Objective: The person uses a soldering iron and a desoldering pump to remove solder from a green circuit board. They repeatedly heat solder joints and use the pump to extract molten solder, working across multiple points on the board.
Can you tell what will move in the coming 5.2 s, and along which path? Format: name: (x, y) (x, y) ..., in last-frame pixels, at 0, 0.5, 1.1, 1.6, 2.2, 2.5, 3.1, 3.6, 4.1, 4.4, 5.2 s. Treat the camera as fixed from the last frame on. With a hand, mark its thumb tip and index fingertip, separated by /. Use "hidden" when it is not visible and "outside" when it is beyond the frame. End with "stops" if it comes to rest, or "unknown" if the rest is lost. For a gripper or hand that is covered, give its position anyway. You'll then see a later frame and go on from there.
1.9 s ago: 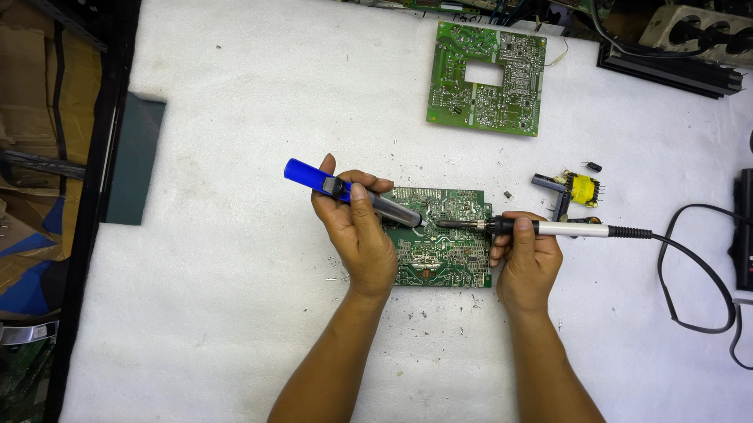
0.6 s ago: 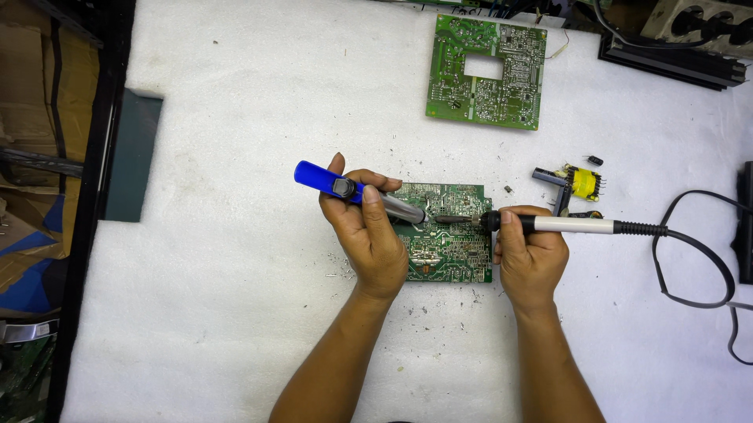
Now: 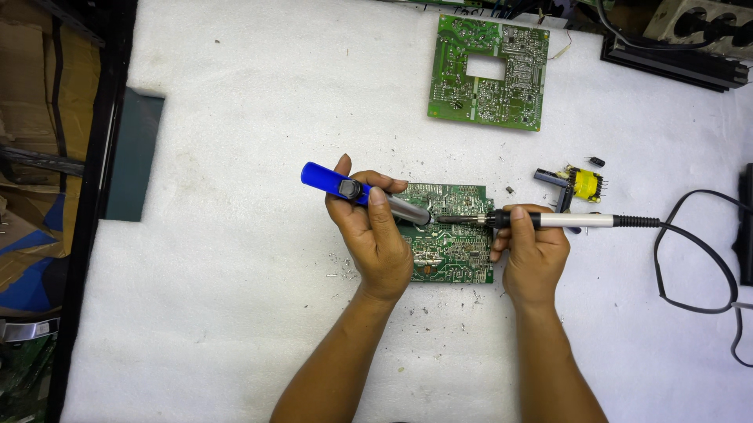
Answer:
blue and silver desoldering pump: (366, 195) (349, 192) (277, 203) (347, 196) (351, 194) (351, 193) (350, 193) (349, 194) (350, 194) (351, 193) (287, 212)
black and white soldering iron: (542, 220) (562, 221) (553, 232) (543, 238) (532, 248) (532, 249) (531, 252) (531, 255) (530, 256) (531, 256) (548, 244)
left hand: (374, 194)/(346, 161) (346, 187)/(326, 156) (253, 185)/(220, 155) (356, 183)/(327, 154) (363, 185)/(334, 154) (363, 186)/(334, 154) (363, 185)/(334, 155) (362, 186)/(333, 156) (363, 188)/(334, 155) (364, 188)/(335, 156) (210, 217)/(297, 206)
right hand: (518, 211)/(506, 214) (555, 209)/(532, 210) (551, 219)/(537, 213) (537, 224)/(522, 228) (521, 233)/(510, 235) (519, 236)/(510, 236) (516, 237)/(508, 238) (508, 243)/(508, 243) (504, 247)/(505, 244) (504, 245)/(506, 244) (543, 230)/(530, 231)

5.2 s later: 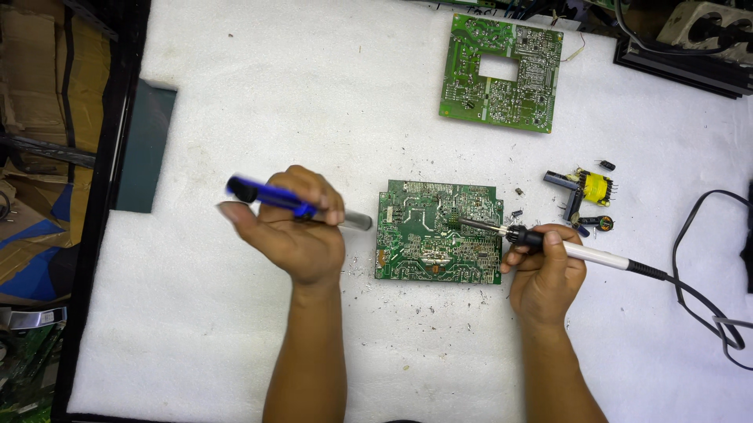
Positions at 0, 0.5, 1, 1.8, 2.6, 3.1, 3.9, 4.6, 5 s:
blue and silver desoldering pump: (301, 206) (287, 196) (367, 191) (369, 190) (369, 190) (370, 191) (353, 189) (308, 198) (347, 192)
left hand: (226, 209)/(311, 200) (257, 178)/(233, 144) (376, 179)/(346, 149) (378, 180)/(353, 150) (381, 181)/(357, 151) (381, 181)/(357, 151) (351, 174)/(333, 146) (273, 173)/(258, 145) (324, 175)/(312, 148)
right hand: (553, 232)/(540, 233) (547, 233)/(534, 233) (543, 232)/(531, 235) (536, 232)/(527, 235) (530, 236)/(526, 238) (527, 236)/(526, 238) (558, 230)/(544, 232) (541, 230)/(530, 232) (549, 249)/(543, 224)

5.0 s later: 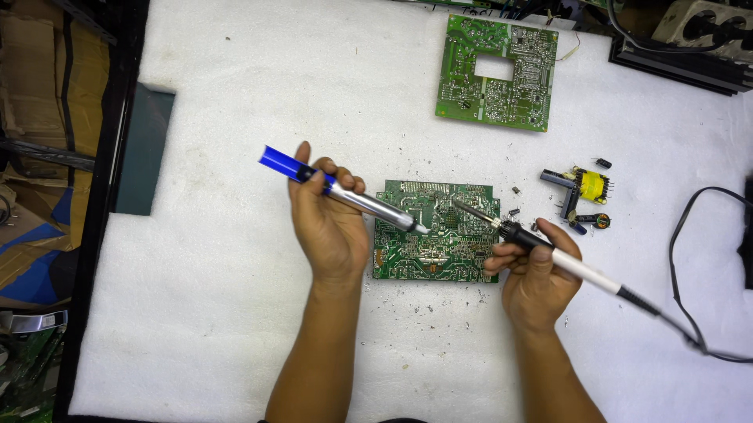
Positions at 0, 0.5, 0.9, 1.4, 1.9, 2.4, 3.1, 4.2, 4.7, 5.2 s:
blue and silver desoldering pump: (342, 193) (384, 212) (385, 212) (339, 184) (360, 187) (365, 189) (367, 188) (377, 191) (357, 203) (283, 194)
black and white soldering iron: (551, 253) (526, 267) (525, 267) (620, 251) (551, 248) (551, 249) (548, 251) (546, 244) (567, 247) (551, 247)
left hand: (319, 175)/(307, 149) (365, 196)/(350, 169) (372, 198)/(352, 169) (330, 173)/(298, 142) (362, 179)/(345, 145) (367, 181)/(355, 150) (372, 181)/(360, 153) (386, 188)/(372, 158) (368, 209)/(377, 177) (260, 179)/(246, 145)
right hand: (544, 247)/(538, 222) (473, 259)/(511, 235) (476, 255)/(511, 236) (616, 240)/(615, 215) (542, 236)/(523, 230) (538, 236)/(519, 232) (529, 238)/(519, 235) (526, 233)/(520, 230) (558, 233)/(547, 229) (539, 234)/(530, 231)

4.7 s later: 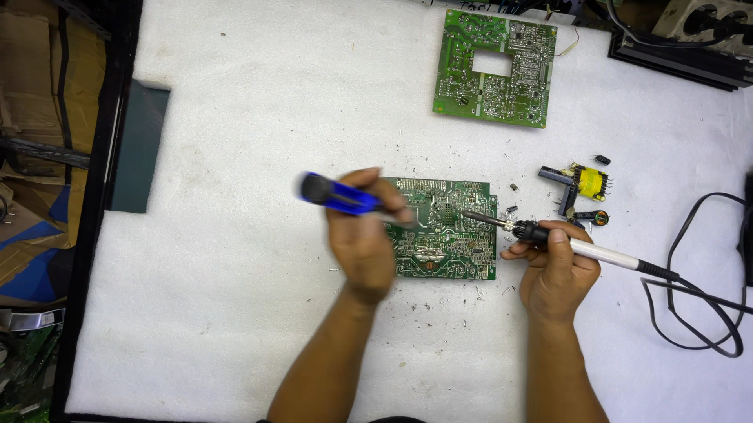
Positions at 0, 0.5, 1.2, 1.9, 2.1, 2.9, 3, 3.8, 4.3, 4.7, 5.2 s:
blue and silver desoldering pump: (353, 201) (279, 192) (364, 177) (374, 172) (372, 164) (397, 205) (392, 202) (386, 148) (346, 182) (377, 206) (414, 216)
black and white soldering iron: (566, 244) (550, 244) (561, 240) (596, 239) (601, 241) (623, 239) (622, 239) (626, 237) (549, 233) (563, 235) (595, 241)
dark green circuit board with notched corners: (435, 229) (435, 229) (435, 229) (432, 232) (433, 234) (464, 223) (466, 222) (438, 215) (440, 214) (456, 226) (454, 221)
left hand: (364, 207)/(374, 174) (256, 177)/(242, 142) (375, 170)/(375, 153) (397, 200)/(403, 175) (402, 194)/(406, 179) (413, 220)/(431, 209) (407, 215)/(426, 202) (405, 169)/(405, 159) (357, 199)/(358, 186) (387, 212)/(385, 190) (435, 220)/(435, 214)
right hand: (557, 231)/(546, 227) (537, 232)/(528, 228) (551, 229)/(550, 210) (587, 224)/(590, 206) (592, 226)/(595, 207) (624, 228)/(624, 208) (622, 226)/(623, 208) (629, 228)/(626, 209) (531, 223)/(538, 201) (550, 226)/(554, 208) (585, 229)/(589, 206)

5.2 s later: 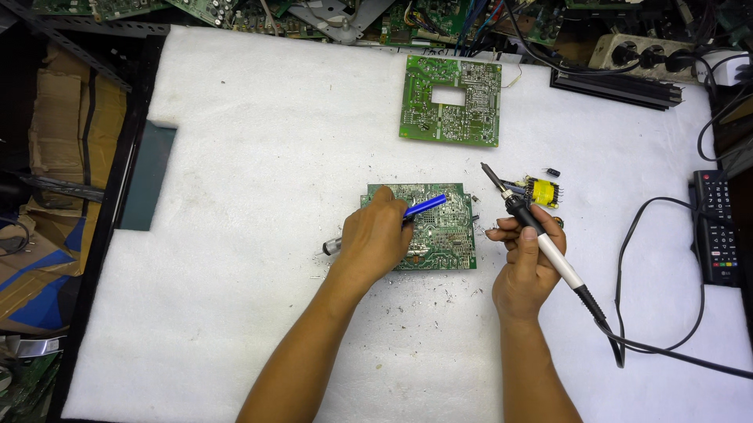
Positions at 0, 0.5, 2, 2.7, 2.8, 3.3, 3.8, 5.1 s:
blue and silver desoldering pump: (384, 224) (364, 213) (312, 197) (333, 207) (332, 207) (335, 208) stops
black and white soldering iron: (542, 239) (544, 238) (523, 245) (513, 244) stops
left hand: (402, 227)/(403, 222) (385, 219)/(383, 214) (308, 184)/(295, 163) (320, 191)/(314, 175) (321, 190)/(313, 175) (325, 193)/(317, 176) (329, 193)/(319, 176) (336, 192)/(325, 175)
right hand: (532, 228)/(535, 209) (532, 227)/(535, 208) (515, 235)/(499, 233) (506, 233)/(488, 233) (505, 232)/(488, 233) (502, 232)/(486, 233) stops

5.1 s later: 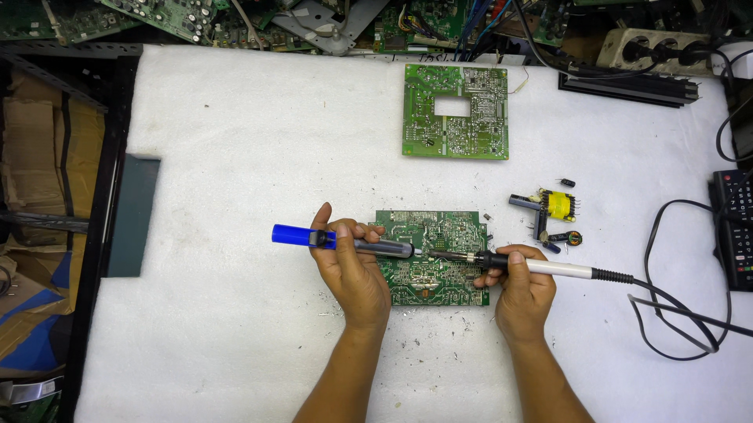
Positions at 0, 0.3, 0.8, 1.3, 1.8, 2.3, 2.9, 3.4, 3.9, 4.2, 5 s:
blue and silver desoldering pump: (345, 242) (344, 243) (344, 243) (344, 243) (345, 244) (343, 245) (343, 245) (345, 244) (347, 246) (362, 249) (265, 256)
left hand: (341, 228)/(327, 208) (340, 228)/(326, 208) (339, 228)/(325, 208) (340, 229)/(326, 209) (340, 231)/(326, 210) (338, 231)/(326, 209) (340, 232)/(327, 210) (341, 233)/(328, 211) (345, 234)/(332, 212) (370, 239)/(359, 216) (236, 242)/(229, 216)
right hand: (516, 253)/(499, 252) (517, 253)/(500, 253) (507, 256)/(496, 256) (504, 257)/(494, 257) (505, 258)/(494, 257) (507, 260)/(498, 257) (503, 264)/(498, 260) (499, 265)/(496, 261) (512, 257)/(500, 254) (524, 254)/(509, 251) (520, 256)/(505, 257)

